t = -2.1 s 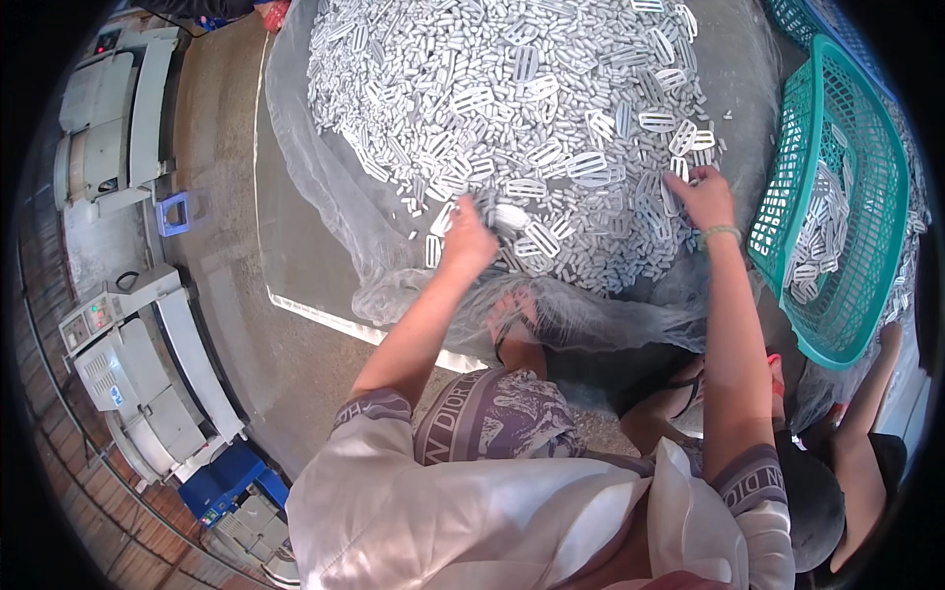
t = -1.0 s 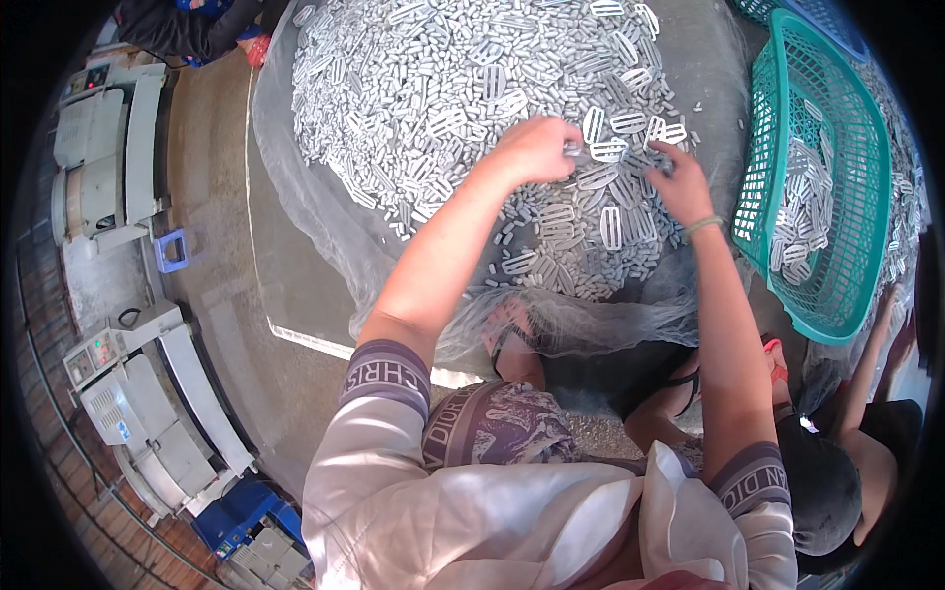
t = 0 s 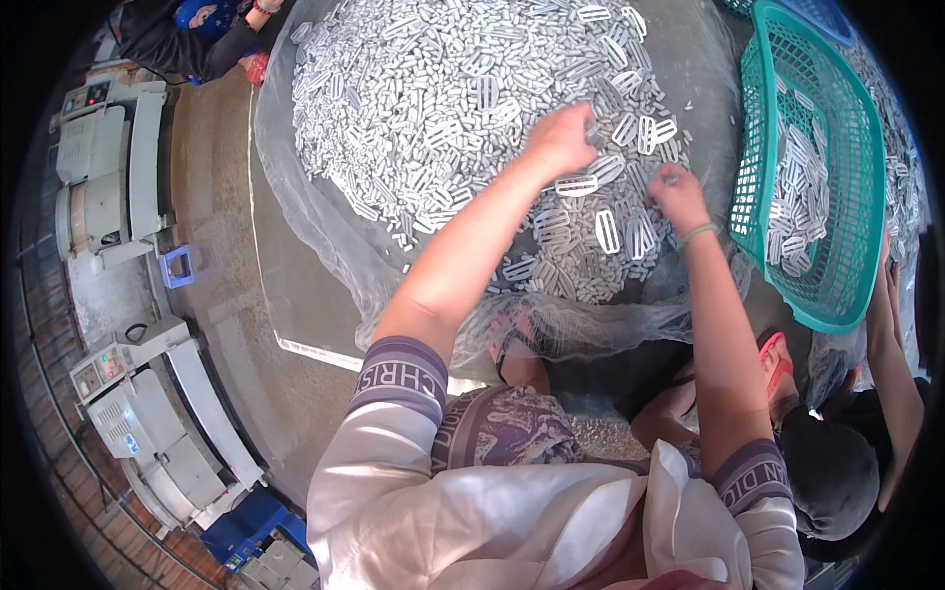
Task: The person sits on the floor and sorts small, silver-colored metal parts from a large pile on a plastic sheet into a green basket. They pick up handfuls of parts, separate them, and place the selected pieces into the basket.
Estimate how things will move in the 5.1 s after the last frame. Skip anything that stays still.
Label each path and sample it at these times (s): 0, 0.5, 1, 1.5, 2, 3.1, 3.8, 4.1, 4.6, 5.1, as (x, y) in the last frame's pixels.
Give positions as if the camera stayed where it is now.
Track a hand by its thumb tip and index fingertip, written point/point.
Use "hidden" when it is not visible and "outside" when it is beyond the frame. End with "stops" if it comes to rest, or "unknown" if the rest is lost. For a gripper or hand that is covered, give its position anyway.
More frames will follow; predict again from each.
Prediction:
bunch of silver metal buckles: (667, 181) (664, 189) (657, 198) (854, 176) hidden hidden hidden hidden hidden hidden
bunch of silver metal buckles: (594, 134) (589, 148) (671, 141) hidden hidden hidden hidden hidden hidden hidden
bunch of silver metal buckles: hidden hidden hidden hidden (610, 53) (623, 140) (605, 161) (597, 168) (560, 195) (560, 159)
bunch of silver metal buckles: hidden hidden hidden hidden hidden (664, 193) (650, 183) (650, 194) (607, 226) (684, 184)
left hand: (591, 156)/(586, 123) (591, 173)/(590, 136) (694, 163)/(670, 104) (654, 126)/(641, 101) (608, 95)/(619, 73) (621, 158)/(616, 133) (589, 183)/(595, 150) (583, 188)/(595, 163) (556, 213)/(564, 187) (567, 165)/(569, 151)
right hand: (646, 189)/(651, 179) (672, 164)/(651, 158) (683, 150)/(641, 139) (872, 181)/(856, 145) (671, 122)/(675, 92) (660, 190)/(681, 183) (629, 201)/(648, 176) (634, 216)/(649, 188) (601, 233)/(619, 217) (678, 161)/(669, 148)

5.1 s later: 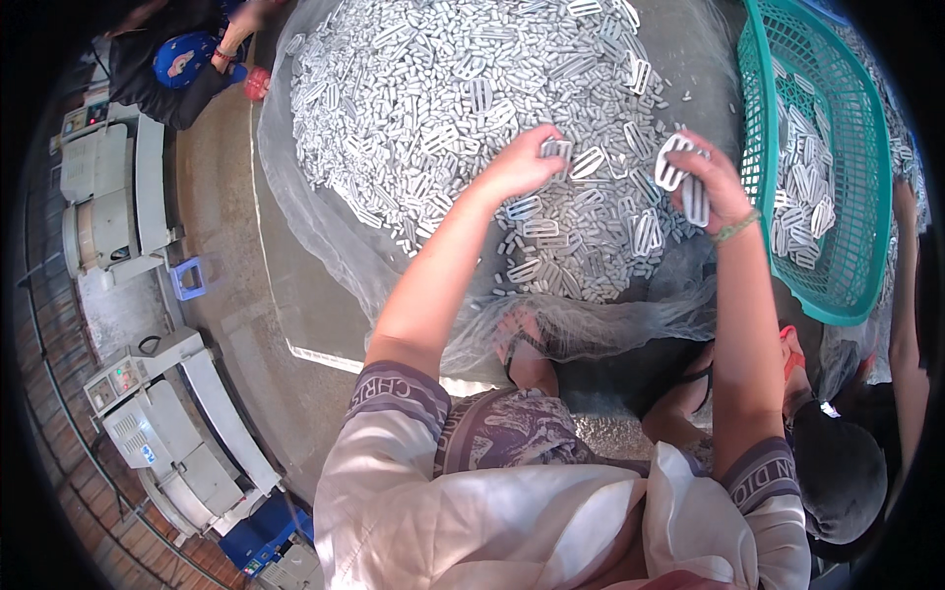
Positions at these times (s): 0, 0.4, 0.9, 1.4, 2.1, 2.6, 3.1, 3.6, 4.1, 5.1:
bunch of silver metal buckles: (555, 158) (567, 143) (585, 159) (751, 114) hidden hidden hidden hidden hidden hidden
bunch of silver metal buckles: hidden hidden hidden hidden hidden (653, 209) (665, 198) (658, 178) (664, 184) (630, 188)
bunch of silver metal buckles: hidden hidden hidden hidden hidden (594, 150) (589, 206) (566, 177) (546, 155) (573, 163)
left hand: (562, 163)/(564, 149) (577, 141)/(573, 131) (586, 169)/(576, 143) (780, 101)/(768, 89) (608, 153)/(616, 143) (578, 157)/(597, 140) (578, 202)/(581, 186) (580, 200)/(555, 161) (565, 166)/(555, 156) (604, 177)/(605, 167)
right hand: (674, 153)/(664, 140) (801, 126)/(819, 110) (639, 189)/(653, 181) (635, 229)/(651, 200) (650, 210)/(654, 204) (652, 219)/(651, 214) (658, 213)/(665, 208) (645, 174)/(640, 169) (666, 172)/(644, 163) (639, 147)/(609, 168)

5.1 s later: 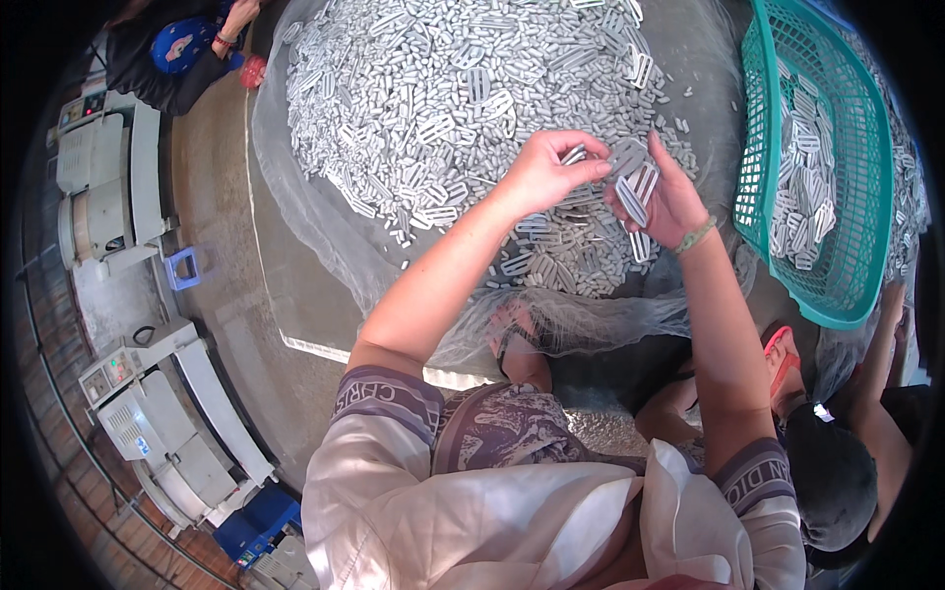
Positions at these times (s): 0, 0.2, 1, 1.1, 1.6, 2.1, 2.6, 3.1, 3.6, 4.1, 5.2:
bunch of silver metal buckles: (633, 183) (629, 195) (593, 173) (577, 192) (503, 251) (499, 254) (498, 255) (502, 253) (498, 255) (501, 255) (518, 226)
bunch of silver metal buckles: (576, 155) (574, 161) (511, 205) (468, 220) (470, 271) (481, 270) (482, 263) (470, 263) (473, 265) (476, 260) (422, 260)
left hand: (607, 170)/(608, 160) (600, 173)/(600, 157) (514, 204)/(510, 199) (470, 208)/(471, 210) (477, 275)/(477, 281) (488, 273)/(485, 283) (489, 263)/(489, 267) (482, 262)/(485, 270) (488, 263)/(489, 266) (490, 261)/(491, 266) (434, 258)/(424, 250)
right hand: (644, 141)/(613, 162) (632, 159)/(611, 177) (590, 170)/(584, 168) (570, 194)/(566, 191) (504, 264)/(513, 257) (502, 266)/(510, 261) (504, 268)/(510, 264) (505, 264)/(514, 263) (503, 268)/(509, 266) (505, 265)/(512, 263) (513, 235)/(510, 231)

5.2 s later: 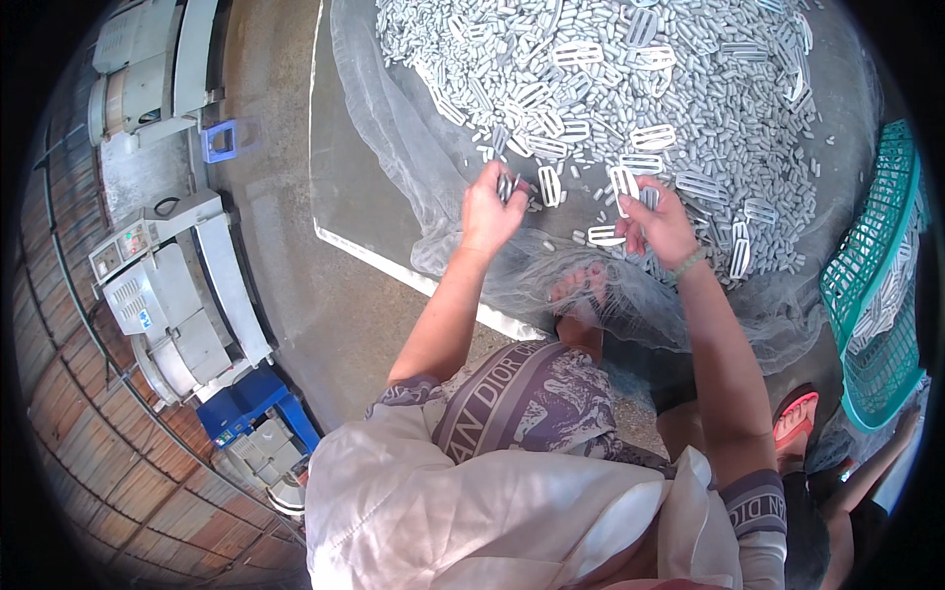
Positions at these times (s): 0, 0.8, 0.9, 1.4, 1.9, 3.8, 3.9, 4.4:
bunch of silver metal buckles: (629, 190) (590, 210) (590, 211) (591, 209) (611, 201) (636, 253) (635, 257) (689, 243)
bunch of silver metal buckles: (508, 187) (559, 217) (559, 218) (566, 202) (533, 189) (610, 209) (616, 217) (643, 205)
left hand: (522, 190)/(512, 177) (577, 218)/(572, 219) (576, 217)/(572, 218) (585, 213)/(582, 218) (550, 186)/(548, 184) (610, 230)/(601, 199) (614, 233)/(608, 201) (635, 217)/(638, 186)
right hand: (622, 199)/(618, 191) (593, 221)/(600, 224) (593, 222)/(600, 223) (593, 223)/(598, 220) (608, 216)/(607, 199) (651, 263)/(658, 253) (652, 261)/(656, 249) (692, 268)/(689, 244)

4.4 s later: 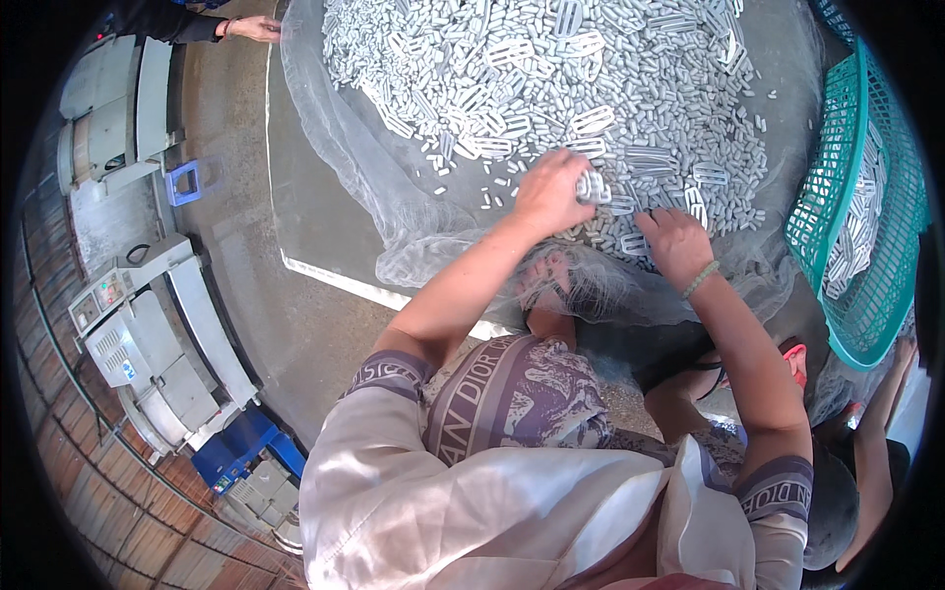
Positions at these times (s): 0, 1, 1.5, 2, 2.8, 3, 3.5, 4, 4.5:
bunch of silver metal buckles: (644, 217) (638, 194) (775, 123) hidden hidden hidden hidden hidden hidden
bunch of silver metal buckles: (592, 187) (572, 137) (665, 128) hidden hidden hidden hidden hidden hidden
bunch of silver metal buckles: hidden hidden hidden (714, 172) (628, 168) (622, 165) (581, 183) (552, 123) (860, 104)
bunch of silver metal buckles: hidden hidden hidden (701, 215) (714, 178) (731, 178) (721, 169) (663, 188) (709, 177)
left hand: (586, 201)/(585, 170) (586, 159)/(571, 129) (704, 144)/(693, 130) (786, 140)/(786, 134) (619, 177)/(622, 155) (617, 165)/(617, 151) (574, 196)/(570, 176) (554, 124)/(546, 125) (838, 118)/(842, 109)
right hand: (651, 241)/(644, 218) (619, 219)/(626, 208) (784, 117)/(780, 112) unknown

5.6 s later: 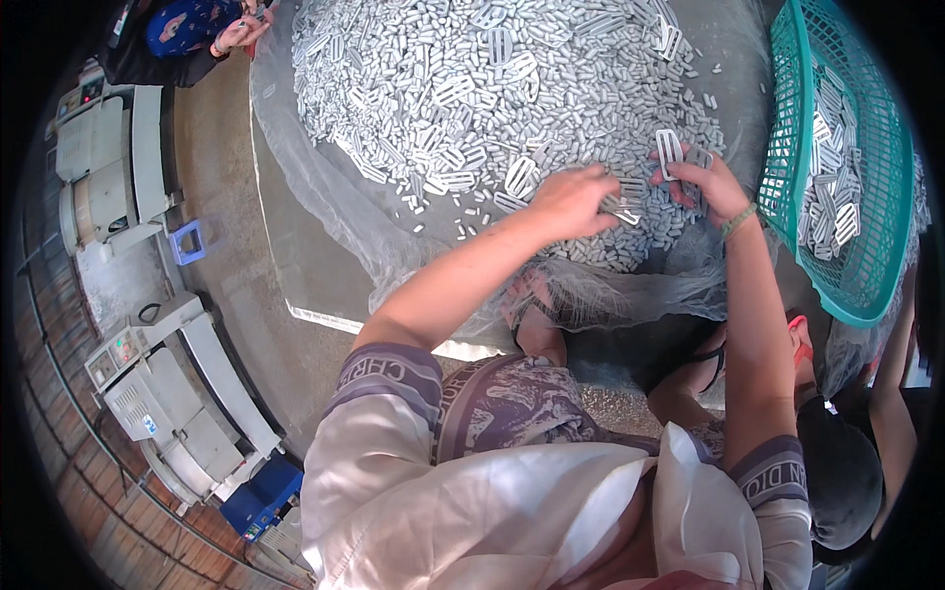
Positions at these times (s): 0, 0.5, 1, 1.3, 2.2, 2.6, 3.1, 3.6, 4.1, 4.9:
bunch of silver metal buckles: (679, 159) (645, 159) (623, 170) (622, 171) (763, 94) hidden hidden hidden hidden hidden
bunch of interlocked silver buckles: (622, 205) (575, 180) (578, 164) (569, 160) (559, 155) (615, 137) (609, 166) (595, 156) (619, 180) (598, 171)
left hand: (604, 212)/(606, 195) (571, 178)/(572, 184) (594, 190)/(599, 149) (591, 190)/(594, 150) (566, 152)/(562, 143) (627, 143)/(620, 129) (604, 172)/(603, 163) (591, 152)/(590, 148) (594, 176)/(589, 193) (591, 159)/(574, 177)
right hand: (670, 164)/(658, 161) (623, 172)/(622, 166) (595, 193)/(593, 178) (593, 198)/(602, 185) (738, 110)/(750, 92) (640, 184)/(638, 111) (618, 197)/(622, 157) (605, 194)/(614, 139) (606, 210)/(624, 161) (584, 201)/(599, 172)

